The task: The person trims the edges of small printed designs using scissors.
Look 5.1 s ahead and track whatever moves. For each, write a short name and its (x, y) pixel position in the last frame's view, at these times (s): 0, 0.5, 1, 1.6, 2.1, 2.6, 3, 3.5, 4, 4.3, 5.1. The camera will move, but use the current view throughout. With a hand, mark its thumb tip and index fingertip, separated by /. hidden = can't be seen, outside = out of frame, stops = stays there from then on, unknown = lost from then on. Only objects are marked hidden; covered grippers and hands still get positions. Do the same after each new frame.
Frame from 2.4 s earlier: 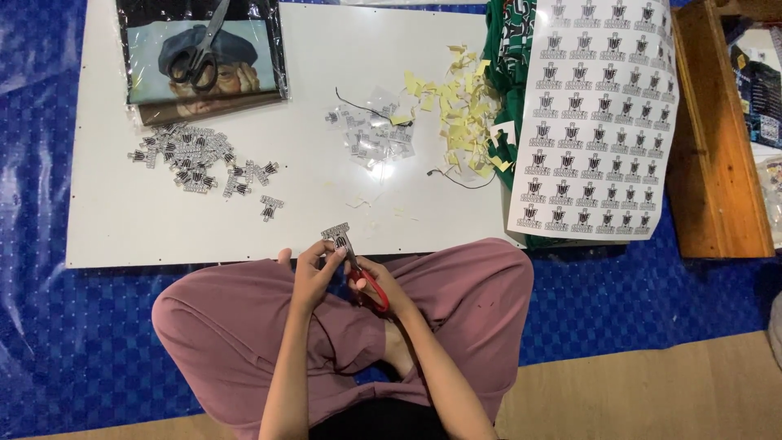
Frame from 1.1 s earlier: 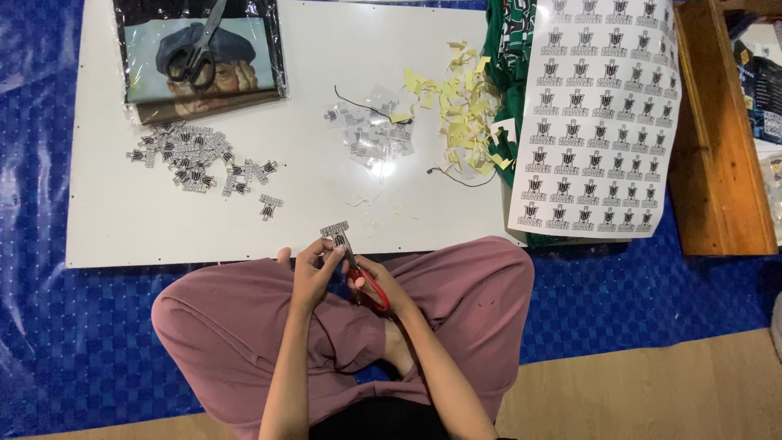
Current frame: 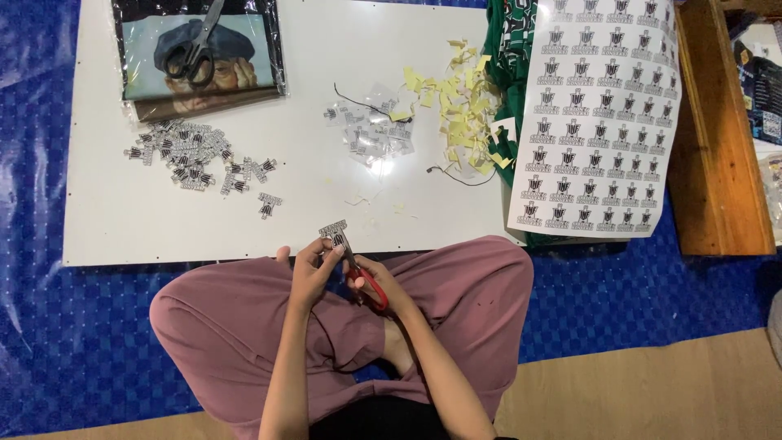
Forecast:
small T-shaped printed logo cutout: (336, 235) (336, 233) (335, 234) (334, 234) (335, 235) (334, 235) (334, 234) (329, 237) (327, 248) stops

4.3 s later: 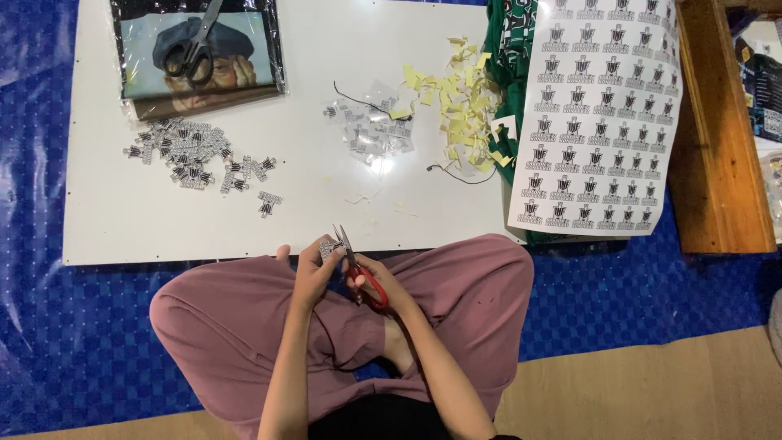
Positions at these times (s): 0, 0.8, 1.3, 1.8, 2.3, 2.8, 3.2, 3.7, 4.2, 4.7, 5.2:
red-handled scissors: (358, 271) (358, 270) (357, 271) (358, 271) (357, 269) (357, 269) (368, 260) (392, 241) (387, 236) stops
small T-shaped printed logo cutout: (330, 247) (331, 247) (331, 246) (331, 247) (333, 247) (333, 247) (338, 245) (359, 246) (362, 242) (217, 185) (205, 178)
left hand: (345, 247)/(343, 263) (345, 249)/(344, 266) (346, 248)/(345, 264) (345, 246)/(346, 262) (347, 246)/(345, 262) (346, 249)/(345, 261) (345, 247)/(347, 262) (337, 234)/(351, 250) (351, 233)/(354, 241) (223, 185)/(226, 181) (364, 172)/(360, 152)
right hand: (357, 282)/(343, 276) (356, 282)/(344, 277) (356, 282)/(343, 276) (355, 282)/(343, 274) (358, 278)/(344, 271) (356, 281)/(344, 271) (369, 261)/(353, 250) (371, 240)/(384, 233) (363, 239)/(377, 227) (371, 226)/(382, 218) (374, 230)/(382, 221)

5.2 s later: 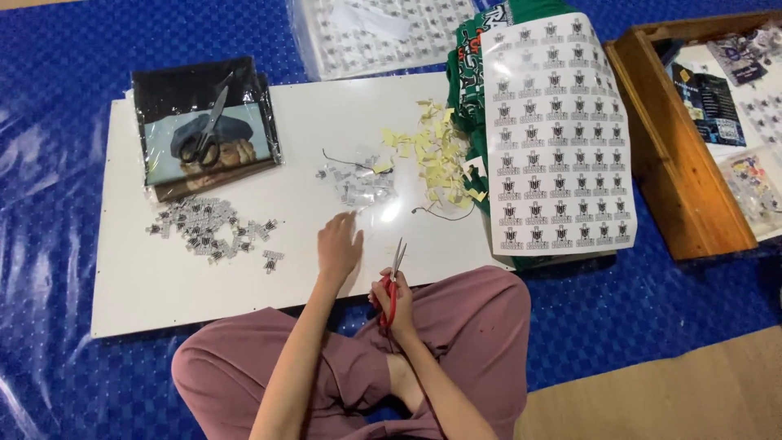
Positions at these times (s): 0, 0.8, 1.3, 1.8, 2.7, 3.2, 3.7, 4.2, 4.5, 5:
red-handled scissors: (391, 286) (386, 286) (362, 294) (354, 358) (398, 269) (412, 263) (412, 261) (397, 276) (384, 286) (380, 288)
small square printed logo piece: hidden (349, 223) (351, 234) (352, 240) (362, 246) (386, 255) (368, 255) (360, 252) stops
left hand: (360, 232)/(355, 215) (363, 247)/(355, 237) (354, 242)/(343, 223) (355, 246)/(352, 233) (366, 252)/(365, 261) (375, 264)/(369, 237) (370, 258)/(362, 260) (365, 254)/(359, 256) (367, 257)/(362, 266) (356, 254)/(364, 262)
right hand: (374, 284)/(381, 275) (369, 286)/(377, 276) (353, 293)/(361, 286) (359, 373)/(361, 336) (371, 269)/(389, 252) (394, 260)/(406, 247) (388, 264)/(402, 249) (380, 272)/(381, 261) (370, 285)/(366, 281) (366, 287)/(363, 278)

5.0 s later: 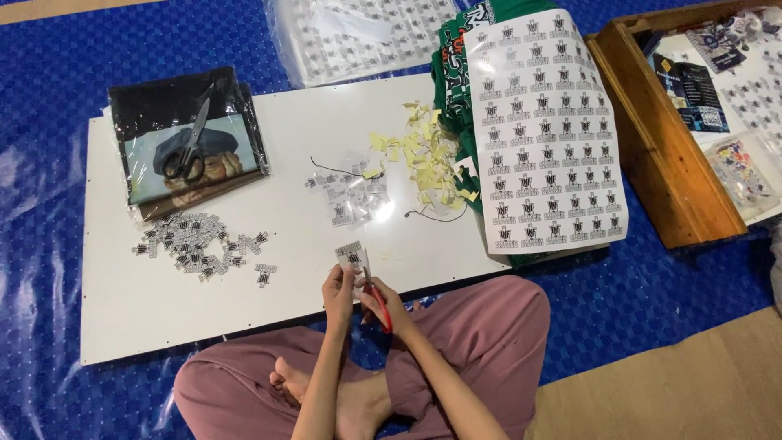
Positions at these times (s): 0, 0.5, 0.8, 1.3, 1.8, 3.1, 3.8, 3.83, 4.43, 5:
left hand: (349, 262)/(357, 270) (358, 268)/(357, 275) (359, 268)/(358, 277) (367, 273)/(364, 282) (365, 274)/(362, 279) (363, 277)/(360, 281) (359, 280)/(355, 282) (359, 279)/(355, 282) (357, 274)/(353, 289) (359, 276)/(352, 291)
right hand: (360, 295)/(357, 287) (362, 294)/(358, 285) (363, 297)/(357, 295) (367, 300)/(362, 299) (365, 302)/(361, 298) (368, 305)/(358, 305) (368, 303)/(359, 304) (369, 303)/(358, 304) (370, 302)/(358, 301) (376, 305)/(358, 304)

